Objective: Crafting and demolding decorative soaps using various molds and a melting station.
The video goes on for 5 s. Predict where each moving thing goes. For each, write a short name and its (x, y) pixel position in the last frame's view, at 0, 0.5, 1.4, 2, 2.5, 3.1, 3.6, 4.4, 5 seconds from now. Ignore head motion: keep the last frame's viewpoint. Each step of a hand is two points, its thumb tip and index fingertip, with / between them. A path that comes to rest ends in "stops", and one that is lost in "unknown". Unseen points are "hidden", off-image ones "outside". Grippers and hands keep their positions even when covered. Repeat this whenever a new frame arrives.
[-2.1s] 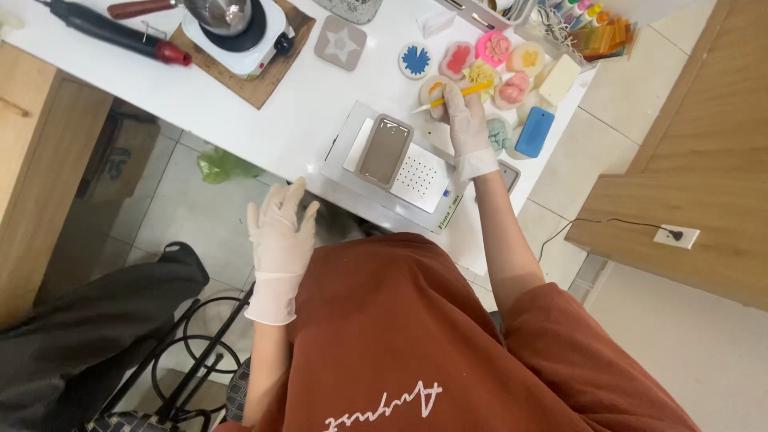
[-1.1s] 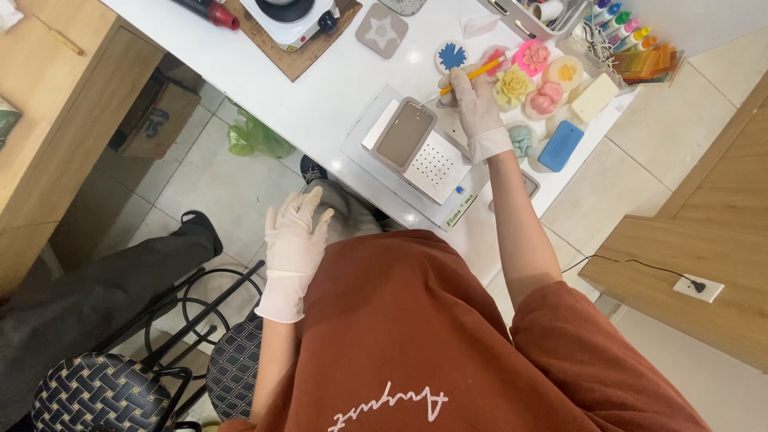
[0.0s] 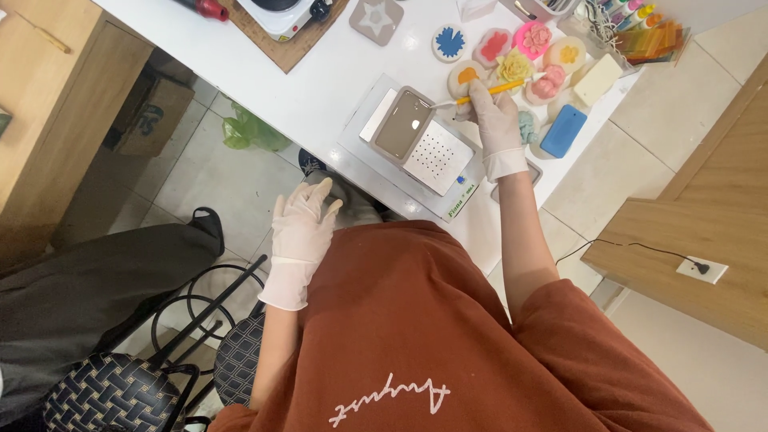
yellow-handled spatula tool: (490, 92) (497, 110) (450, 129) (354, 76) (352, 90) (355, 36) (335, 22) (348, 54) (378, 55)
steel melting pot with wooden handle: outside outside outside outside (288, 11) (274, 20) (268, 14) (281, 18) (285, 18)
left hand: (337, 208)/(328, 181) (341, 207)/(333, 183) (320, 179)/(319, 162) (234, 43)/outside (259, 51)/(257, 17) (250, 60)/(249, 29) (246, 59)/(246, 27) (253, 61)/(253, 35) (258, 60)/(257, 36)
right hand: (477, 83)/(467, 93) (486, 94)/(474, 102) (455, 105)/(442, 125) (336, 56)/(337, 50) (334, 76)/(341, 65) (332, 26)/(349, 48) (309, 19)/(331, 43) (327, 46)/(330, 34) (352, 42)/(368, 78)

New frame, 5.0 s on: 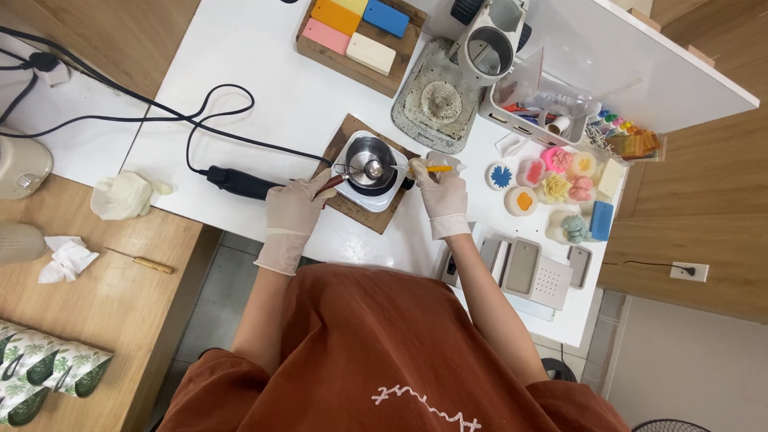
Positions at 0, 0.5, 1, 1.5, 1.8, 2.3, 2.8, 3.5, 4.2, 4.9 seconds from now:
yellow-handled spatula tool: (434, 169) (436, 179) (435, 192) (452, 190) (433, 164) (428, 178) (435, 180) (455, 184) (436, 216) (433, 241)
steel melting pot with wooden handle: (368, 161) (370, 161) (369, 160) (370, 160) (371, 161) (374, 159) (383, 160) (385, 158) (409, 153) (495, 171)
left hand: (333, 192)/(327, 172) (335, 193)/(328, 172) (333, 192)/(329, 168) (336, 191)/(329, 170) (337, 191)/(331, 171) (338, 190)/(333, 169) (342, 189)/(336, 166) (342, 189)/(336, 168) (354, 203)/(327, 168) (428, 248)/(393, 247)
right hand: (414, 165)/(424, 187) (418, 173)/(418, 166) (415, 186)/(414, 174) (433, 182)/(431, 175) (416, 157)/(411, 154) (409, 172)/(406, 161) (419, 177)/(413, 167) (442, 178)/(439, 168) (428, 210)/(419, 212) (425, 235)/(414, 251)

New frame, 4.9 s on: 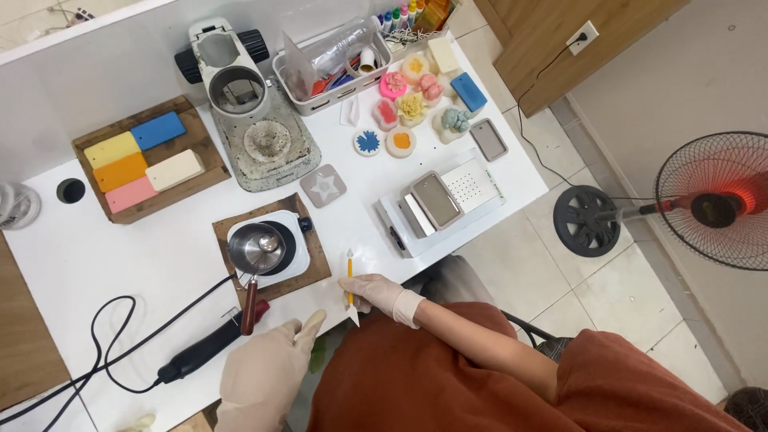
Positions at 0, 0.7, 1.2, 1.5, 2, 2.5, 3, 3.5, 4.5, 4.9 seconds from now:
yellow-handled spatula tool: (350, 282) (377, 312) (393, 273) (405, 243) (379, 147) (315, 166) (321, 174) stops
left hand: (316, 320)/(296, 335) (443, 328)/(411, 321) unknown
right hand: (343, 280)/(347, 299) (381, 274)/(388, 292) (398, 226)/(407, 244) (403, 201)/(411, 220) (364, 155)/(371, 167) (311, 179)/(324, 173) (367, 174)/(362, 183) (421, 206)/(405, 209) (419, 216)/(401, 226) (420, 215)/(399, 229)

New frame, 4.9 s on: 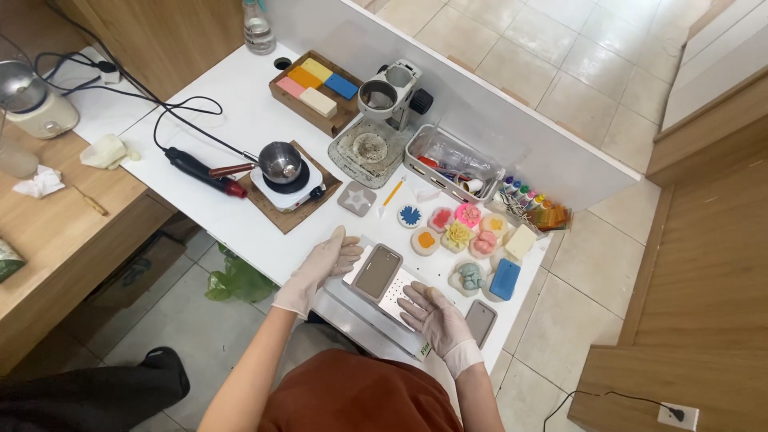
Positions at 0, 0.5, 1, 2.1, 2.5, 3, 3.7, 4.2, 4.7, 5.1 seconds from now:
filled gray rectangular mold: (377, 272) (377, 272) (377, 272) (406, 274) (412, 273) (420, 271) (427, 274) (429, 277) (430, 306) (430, 306)
empty gray rectangular mold: (479, 323) (479, 323) (479, 323) (479, 323) (479, 323) (479, 323) (479, 323) (479, 323) (479, 323) (496, 311)
left hand: (340, 228)/(357, 242) (348, 227)/(363, 240) (359, 237)/(367, 254) (389, 246)/(397, 266) (393, 248)/(399, 267) (401, 245)/(406, 266) (408, 249)/(413, 268) (410, 250)/(415, 269) (345, 243)/(361, 260) (297, 315)/(316, 324)
right hand: (434, 288)/(412, 285) (433, 287)/(416, 280) (432, 289)/(416, 282) (434, 287)/(416, 285) (436, 289)/(417, 290) (441, 290)/(422, 290) (452, 292)/(431, 294) (453, 296)/(432, 298) (503, 322)/(518, 328) (498, 333)/(505, 335)

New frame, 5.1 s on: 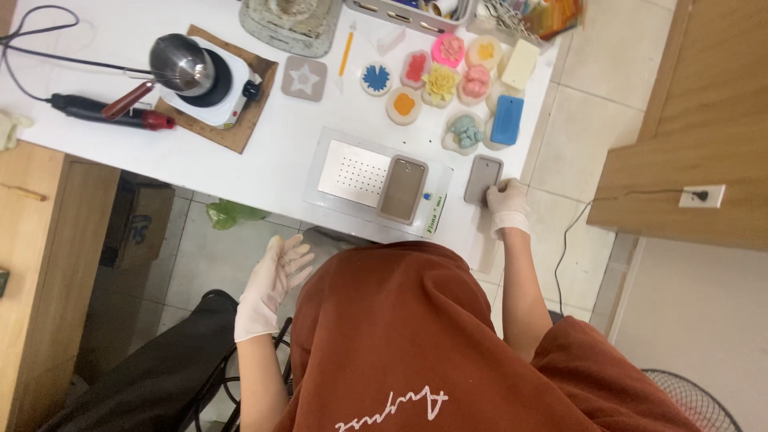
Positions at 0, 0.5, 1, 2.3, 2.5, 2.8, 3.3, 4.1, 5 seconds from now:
empty gray rectangular mold: (484, 180) (478, 216) (488, 207) (447, 207) stops
gray square star mold: (304, 78) (304, 78) (304, 78) (323, 93) (316, 82) (177, 33) outside outside outside
white star-shaped soap: (304, 79) (304, 79) (304, 79) (323, 93) (316, 82) (175, 34) outside outside outside
left hand: (275, 237)/(300, 237) (300, 233)/(322, 234) (290, 236)/(309, 237) (216, 157)/(242, 157) (237, 142)/(265, 143) (175, 50)/(202, 38) outside/(36, 53) outside/(26, 118) (13, 51)/(36, 73)
right hand: (492, 189)/(499, 189) (491, 201)/(512, 199) (494, 197)/(514, 194) (361, 86)/(365, 104) (365, 77)/(371, 87) (304, 45)/(308, 55) outside (130, 26)/(129, 30) (130, 1)/(133, 16)

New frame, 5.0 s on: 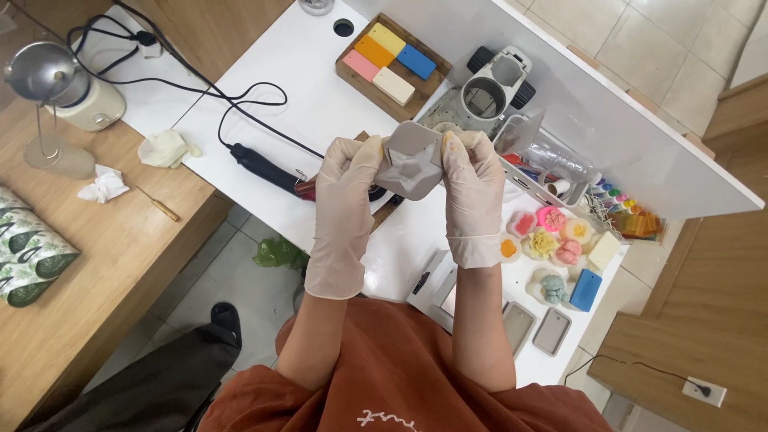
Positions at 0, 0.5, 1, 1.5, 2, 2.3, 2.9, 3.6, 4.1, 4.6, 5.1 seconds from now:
gray square star mold: (412, 161) (433, 158) (431, 161) (428, 155) (420, 158) (423, 157) (424, 160) (426, 162) (432, 161) (448, 157) (484, 151)
white star-shaped soap: (410, 168) (434, 167) (431, 166) (433, 157) (425, 159) (423, 157) (428, 159) (427, 159) (426, 158) (396, 157) (400, 167)
left hand: (370, 144)/(371, 160) (392, 144)/(400, 158) (393, 151)/(423, 144) (399, 143)/(403, 141) (394, 143)/(399, 127) (402, 142)/(409, 113) (407, 143)/(406, 113) (405, 147)/(405, 119) (406, 157)/(413, 134) (395, 151)/(414, 115) (390, 146)/(384, 124)
right hand: (452, 139)/(445, 146) (481, 141)/(474, 144) (474, 139)/(459, 135) (468, 138)/(453, 131) (457, 135)/(443, 127) (456, 129)/(441, 124) (457, 129)/(439, 122) (460, 130)/(442, 123) (469, 130)/(454, 122) (487, 132)/(476, 124) (530, 135)/(518, 125)

